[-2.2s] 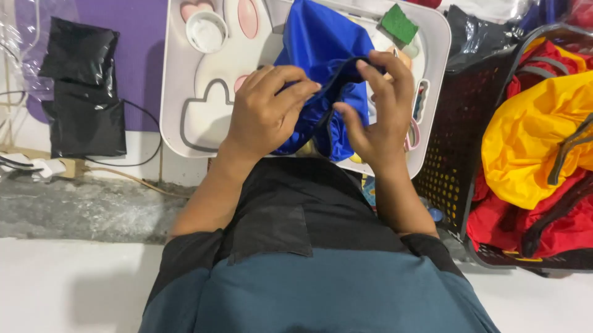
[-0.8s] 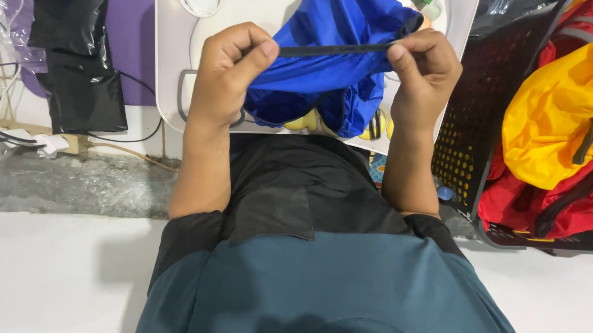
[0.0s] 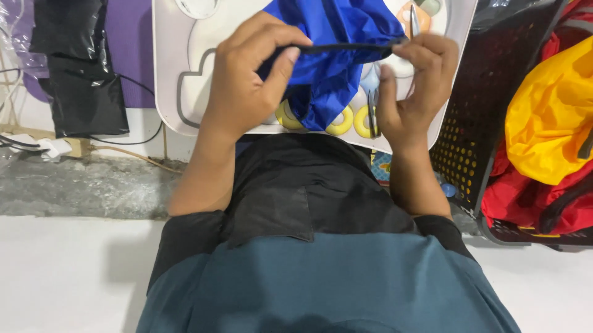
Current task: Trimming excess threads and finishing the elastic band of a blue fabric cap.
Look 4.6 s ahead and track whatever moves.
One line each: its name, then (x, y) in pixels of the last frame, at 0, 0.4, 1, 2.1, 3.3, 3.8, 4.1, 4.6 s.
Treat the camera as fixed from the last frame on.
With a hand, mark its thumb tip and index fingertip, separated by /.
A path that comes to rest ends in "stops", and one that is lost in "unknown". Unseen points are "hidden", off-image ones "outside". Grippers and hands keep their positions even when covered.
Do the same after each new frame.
blue fabric cap with black elastic: (329, 51) (329, 51) (330, 59) (317, 60) (322, 66) (327, 60) (328, 46) (325, 61)
left hand: (296, 53)/(307, 44) (302, 74)/(298, 74) (266, 66)/(261, 94) (258, 78)/(257, 97) (244, 59)/(251, 73) (304, 82)/(306, 75) (326, 105)/(324, 98) (295, 123)/(291, 139)
right hand: (381, 69)/(396, 50) (372, 64)/(375, 76) (408, 75)/(407, 95) (419, 90)/(417, 96) (436, 72)/(436, 77) (378, 83)/(406, 60) (342, 97)/(350, 89) (443, 95)/(445, 90)

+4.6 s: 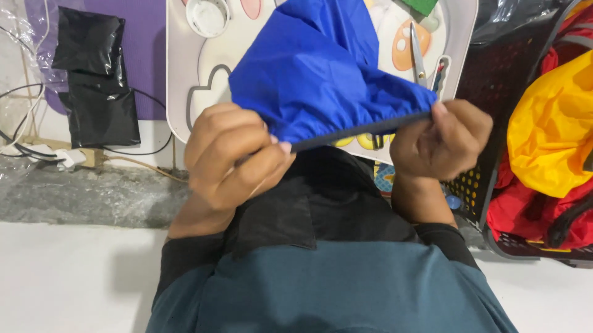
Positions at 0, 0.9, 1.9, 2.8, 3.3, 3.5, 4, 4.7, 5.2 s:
blue fabric cap with black elastic: (320, 76) (320, 80) (319, 85) (317, 81) (312, 73) (312, 76) (318, 79) (317, 75) (311, 66)
left hand: (291, 136)/(288, 151) (274, 86)/(276, 104) (252, 75)/(261, 84) (276, 87)/(283, 88) (314, 103)/(310, 100) (303, 99)/(307, 100) (262, 84)/(259, 102) (270, 92)/(270, 99) (309, 91)/(311, 97)
right hand: (437, 106)/(438, 101) (395, 98)/(396, 95) (415, 88)/(416, 86) (411, 94)/(417, 94) (347, 98)/(366, 85) (355, 92)/(363, 89) (406, 93)/(410, 106) (410, 93)/(417, 107) (338, 99)/(341, 89)

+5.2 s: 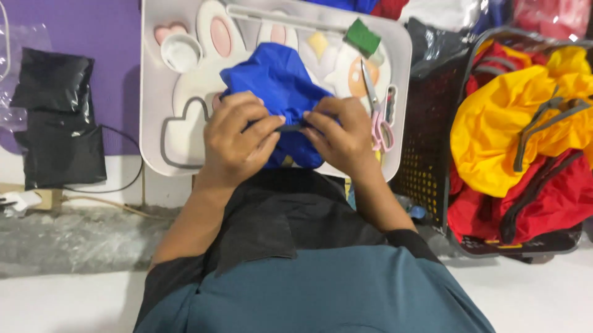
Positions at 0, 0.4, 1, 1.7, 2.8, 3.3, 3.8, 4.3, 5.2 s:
blue fabric cap with black elastic: (278, 93) (288, 101) (292, 111) (284, 117) (286, 115) (284, 111) (278, 113) (277, 114) (283, 113)
left hand: (278, 114)/(280, 119) (259, 104)/(258, 121) (251, 114)/(249, 126) (231, 113)/(242, 122) (255, 125)/(269, 117) (272, 128)/(272, 120) (224, 110)/(228, 128) (225, 107)/(221, 130) (268, 126)/(266, 118)
right hand: (305, 121)/(306, 111) (339, 110)/(337, 114) (363, 116)/(368, 119) (359, 105)/(359, 107) (319, 113)/(333, 91) (328, 113)/(331, 117) (370, 108)/(374, 119) (380, 108)/(382, 122) (353, 118)/(355, 117)

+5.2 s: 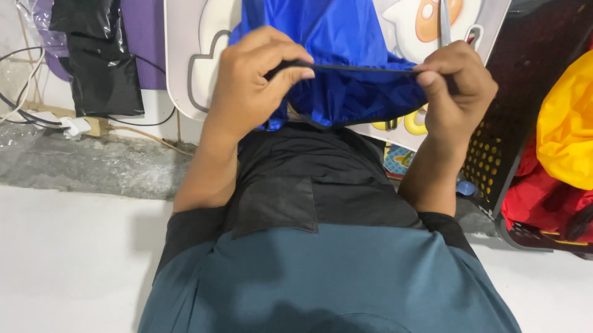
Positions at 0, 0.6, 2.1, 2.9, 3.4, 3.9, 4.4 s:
blue fabric cap with black elastic: (332, 57) (334, 75) (325, 53) (341, 45) (344, 49) (328, 53) (317, 51)
left hand: (311, 72)/(310, 61) (288, 56)/(299, 63) (322, 70)/(316, 86) (332, 96)/(347, 89) (335, 82)/(348, 88) (329, 109)/(345, 96) (277, 48)/(267, 10)
right hand: (418, 72)/(420, 71) (452, 53)/(451, 59) (387, 69)/(389, 90) (360, 78)/(366, 79) (327, 105)/(345, 99) (351, 67)/(361, 65) (424, 105)/(433, 94)

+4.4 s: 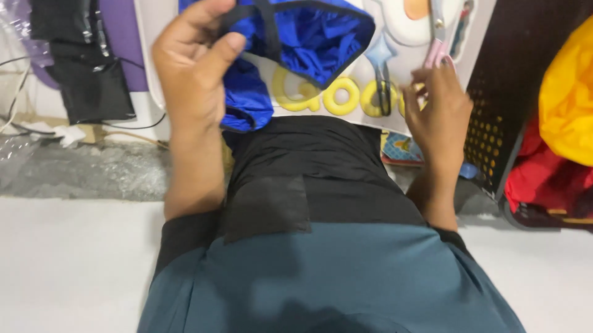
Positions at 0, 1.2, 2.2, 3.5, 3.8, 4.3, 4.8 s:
blue fabric cap with black elastic: (287, 44) (259, 41) (276, 35) (272, 36) (275, 44) (286, 45) (287, 50)
small black thread snips: (383, 91) (345, 82) (335, 77) (333, 78) (354, 78) (322, 104) (331, 99)
left hand: (244, 44)/(228, 4) (300, 74)/(292, 43) (296, 78)/(304, 48) (295, 82)/(296, 31) (315, 81)/(296, 30) (288, 71)/(297, 63) (294, 71)/(294, 77)
right hand: (408, 91)/(416, 80) (342, 91)/(346, 63) (340, 86)/(342, 62) (338, 87)/(339, 65) (354, 81)/(358, 57) (322, 113)/(320, 87) (325, 109)/(334, 84)

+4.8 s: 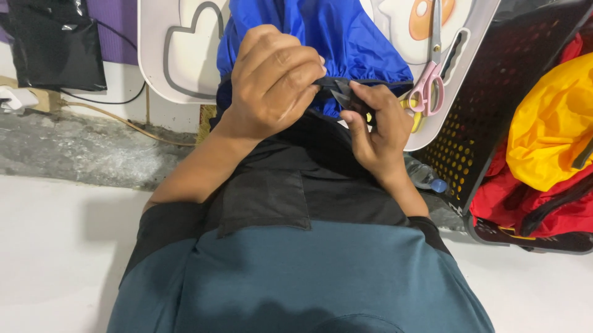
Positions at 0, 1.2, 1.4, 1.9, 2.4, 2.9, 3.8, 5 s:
blue fabric cap with black elastic: (320, 42) (320, 46) (319, 47) (320, 49) (322, 49) (323, 52) (345, 35) (338, 29)
small black thread snips: (350, 100) (353, 99) (357, 99) (344, 99) (344, 101) (346, 107) (410, 101) (406, 120)
left hand: (320, 64)/(323, 70) (322, 65)/(316, 87) (323, 65)/(315, 87) (328, 72)/(317, 87) (321, 69)/(310, 83) (315, 71)/(314, 75) (267, 20)/outside (295, 46)/(319, 57)
right hand: (339, 109)/(353, 86) (346, 104)/(357, 89) (346, 105)/(361, 85) (342, 104)/(351, 91) (339, 108)/(352, 89) (342, 110)/(351, 98) (400, 103)/(419, 98) (441, 73)/(434, 77)

